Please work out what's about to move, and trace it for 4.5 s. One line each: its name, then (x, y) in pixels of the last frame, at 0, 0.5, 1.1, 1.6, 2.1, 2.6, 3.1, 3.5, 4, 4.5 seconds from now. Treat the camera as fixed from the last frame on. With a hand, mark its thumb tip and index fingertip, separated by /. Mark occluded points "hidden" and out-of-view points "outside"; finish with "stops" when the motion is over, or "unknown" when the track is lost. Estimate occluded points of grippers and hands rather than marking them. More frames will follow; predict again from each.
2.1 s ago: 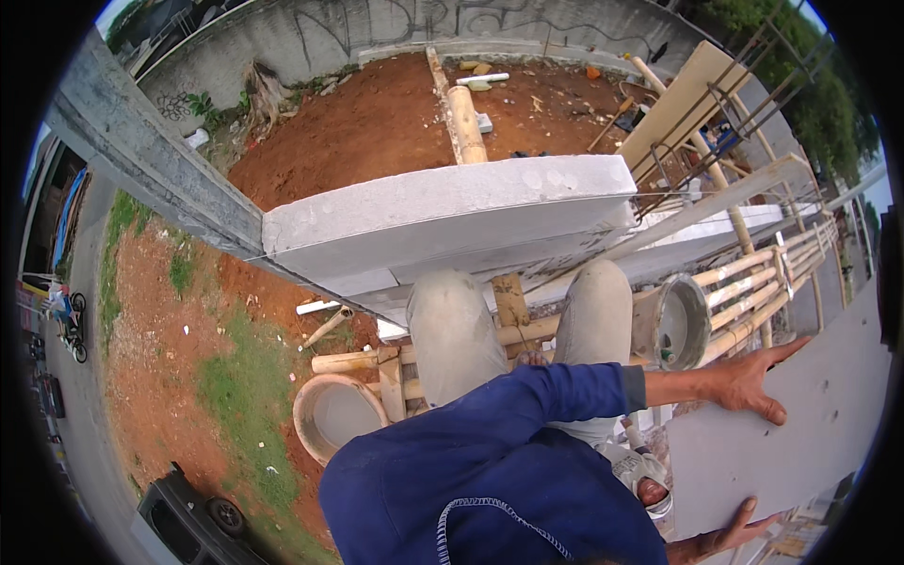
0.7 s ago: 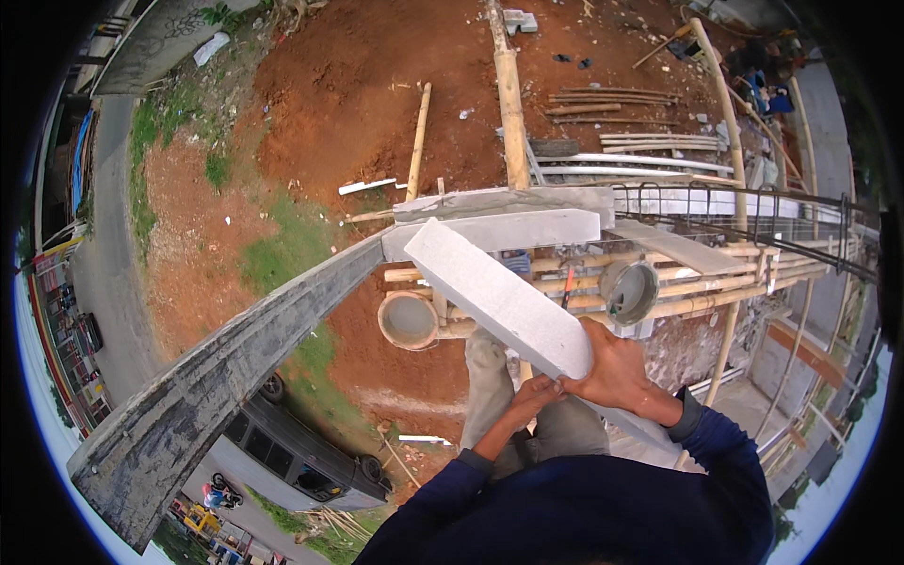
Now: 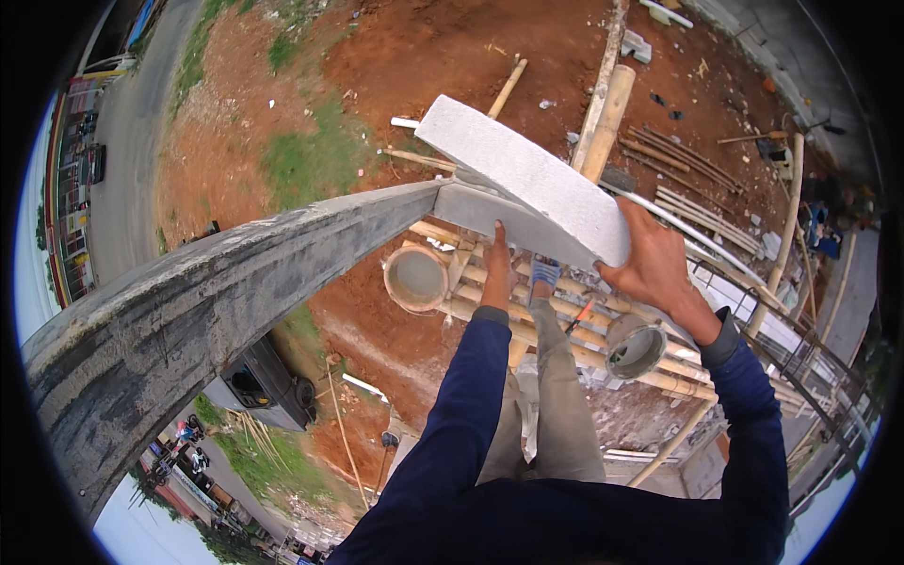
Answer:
white aerated concrete block: (523, 181) (509, 190) (512, 196) (552, 210) (564, 212) (570, 221) (582, 230) (579, 230) (578, 213) (572, 215)
claw hammer with orange handle: (582, 314) (582, 314) (582, 314) (582, 314) (582, 314) (582, 314) (614, 298) (646, 282) (692, 256) (646, 208)
left hand: (498, 222)/(500, 236) (508, 217)/(506, 225) (504, 220)/(500, 231) (495, 223)/(487, 236) (545, 209)/(531, 190) (548, 200)/(537, 183) (544, 201)/(530, 177) (547, 208)/(534, 184) (582, 227)/(574, 210) (582, 226)/(578, 210)
right hand: (604, 265)/(619, 201) (583, 236)/(581, 185) (571, 230)/(573, 196) (547, 213)/(566, 207) (553, 209)/(562, 205) (578, 314)/(581, 315) (555, 328)/(565, 331) (563, 351)/(563, 355) (692, 265)/(697, 254) (659, 230)/(653, 216)

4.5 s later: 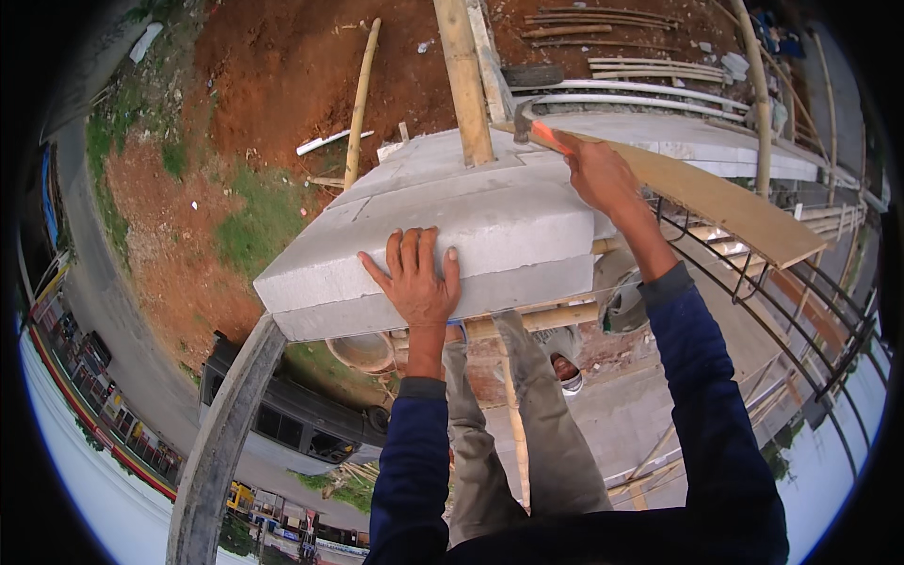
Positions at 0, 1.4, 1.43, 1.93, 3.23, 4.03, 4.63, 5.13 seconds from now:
white aerated concrete block: (427, 244) (406, 240) (408, 240) (424, 240) (390, 201) (381, 154) (414, 90) (398, 114)
claw hammer with orange handle: (551, 138) (458, 179) (459, 176) (539, 298) (469, 279) (546, 287) (549, 268) (551, 276)
left hand: (449, 249)/(433, 231) (460, 246)/(445, 228) (460, 247)/(445, 229) (437, 243)/(432, 223) (409, 226)/(393, 201) (416, 253)/(387, 204) (402, 292)/(397, 223) (311, 408)/(319, 385)
right hand: (577, 172)/(560, 152) (485, 179)/(475, 167) (481, 180)/(474, 168) (538, 324)/(549, 313) (484, 317)/(495, 307) (541, 297)/(547, 296) (547, 272)/(560, 271) (529, 255)/(532, 252)

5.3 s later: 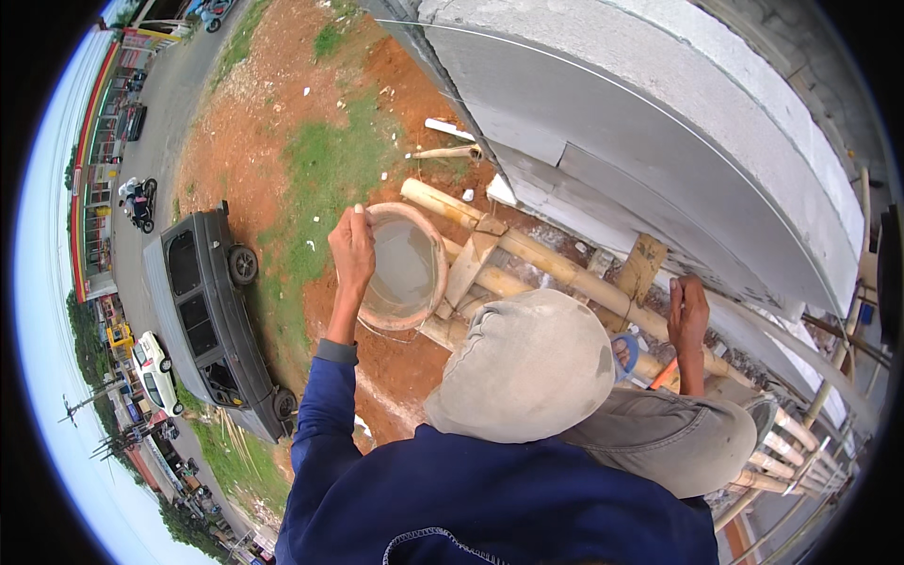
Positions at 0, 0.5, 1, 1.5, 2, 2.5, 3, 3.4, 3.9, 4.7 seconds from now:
small clear plastic cup: hidden hidden (389, 248) (372, 276) (371, 274) (334, 232) (339, 226) (396, 253) (529, 187) hidden
left hand: (356, 206)/(372, 226) (385, 252)/(364, 249) (403, 251)/(372, 247) (391, 284)/(350, 280) (389, 280)/(351, 263) (351, 244)/(321, 211) (368, 244)/(322, 198) (408, 268)/(372, 236) (425, 187)/(402, 163) outside
right hand: (674, 281)/(677, 286) (621, 293)/(627, 306) (573, 292)/(575, 265) (392, 228)/(394, 237) (341, 243)/(344, 232) (353, 258)/(325, 192) (361, 257)/(350, 202) (414, 253)/(410, 226) (542, 213)/(543, 179) (705, 262)/(699, 237)

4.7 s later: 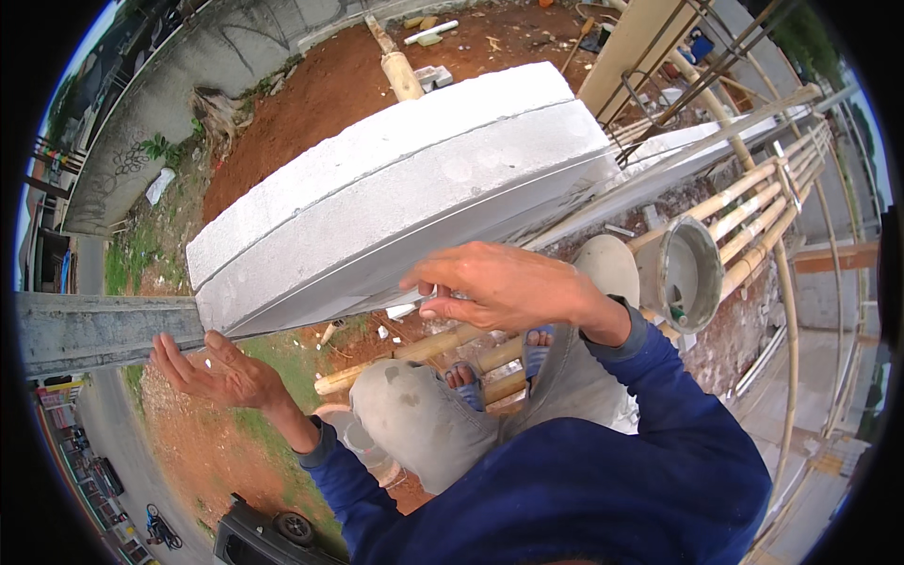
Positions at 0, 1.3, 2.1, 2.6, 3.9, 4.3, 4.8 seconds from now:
white aerated concrete block: (374, 145) (345, 158) (342, 141) (365, 136) stops
left hand: (207, 335)/(163, 335) (367, 281)/(315, 230) (380, 234)/(346, 177) (393, 257)/(346, 181) unknown
right hand: (427, 304)/(420, 288) (420, 92)/(435, 87) (422, 86)/(442, 81) (416, 53)/(442, 60) (661, 136)/(648, 147) (586, 345)/(594, 341) (656, 277)/(644, 280)

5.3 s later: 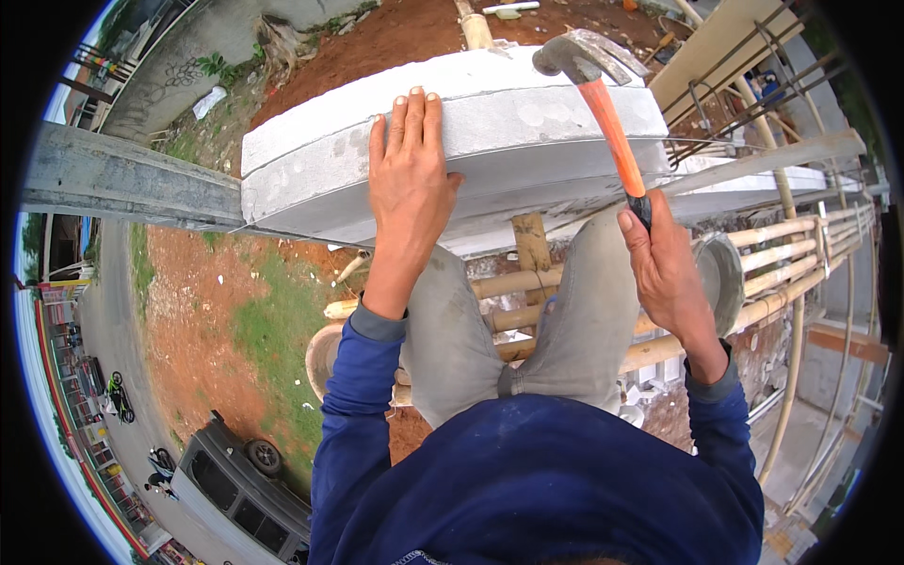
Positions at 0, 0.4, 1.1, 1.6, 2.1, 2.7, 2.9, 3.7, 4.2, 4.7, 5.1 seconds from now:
claw hammer with orange handle: (610, 134) (588, 139) (528, 91) (587, 91) (665, 278) hidden hidden (674, 276) (561, 78) (550, 83) (536, 38)
left hand: (453, 176)/(434, 98) (452, 158)/(434, 93) (454, 161)/(439, 96) (445, 150)/(437, 95) (448, 181)/(434, 99) (452, 186)/(430, 92) (463, 183)/(445, 89) (467, 179)/(450, 94) stops
right hand: (627, 219)/(639, 225) (612, 202)/(614, 223) (560, 136)/(589, 161) (617, 165)/(617, 186) (654, 286)/(654, 288) (604, 305)/(608, 302) (602, 308)/(606, 302) (666, 284)/(663, 282) (590, 98)/(598, 95) (574, 104)/(587, 108) (567, 81)/(578, 86)

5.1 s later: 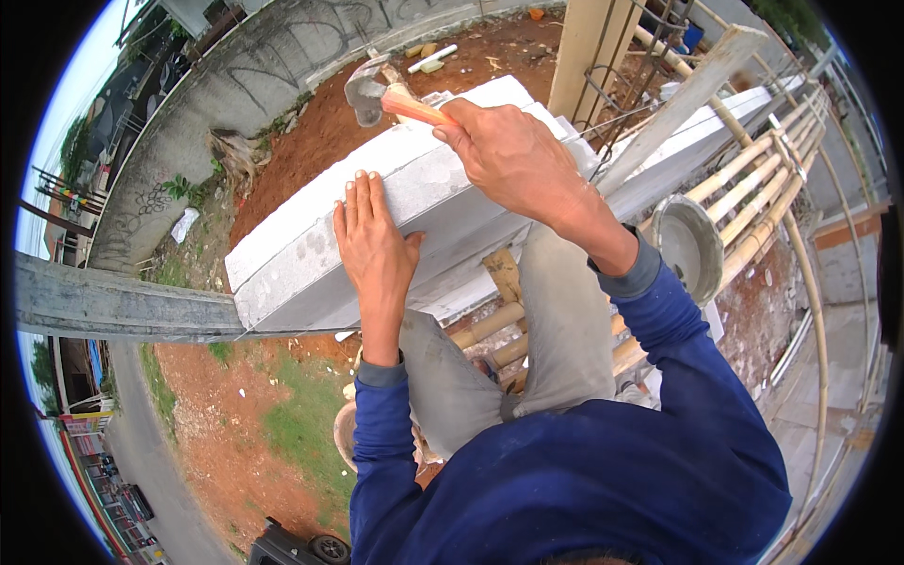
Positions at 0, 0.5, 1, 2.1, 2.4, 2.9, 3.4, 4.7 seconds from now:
claw hammer with orange handle: (414, 109) (444, 133) (343, 105) (635, 276) (616, 310) hidden hidden (595, 284)
left hand: (413, 237)/(374, 176) (419, 235)/(377, 176) (410, 216)/(378, 167) (415, 218)/(381, 169) (413, 236)/(373, 172) (388, 253)/(355, 183) (378, 255)/(350, 179) (383, 247)/(344, 192)
right hand: (450, 134)/(464, 132) (466, 138)/(481, 139) (365, 132)/(376, 124) (633, 282)/(637, 278) (615, 319)/(621, 314) (593, 320)/(599, 317) (588, 306)/(596, 298) (592, 292)/(596, 286)

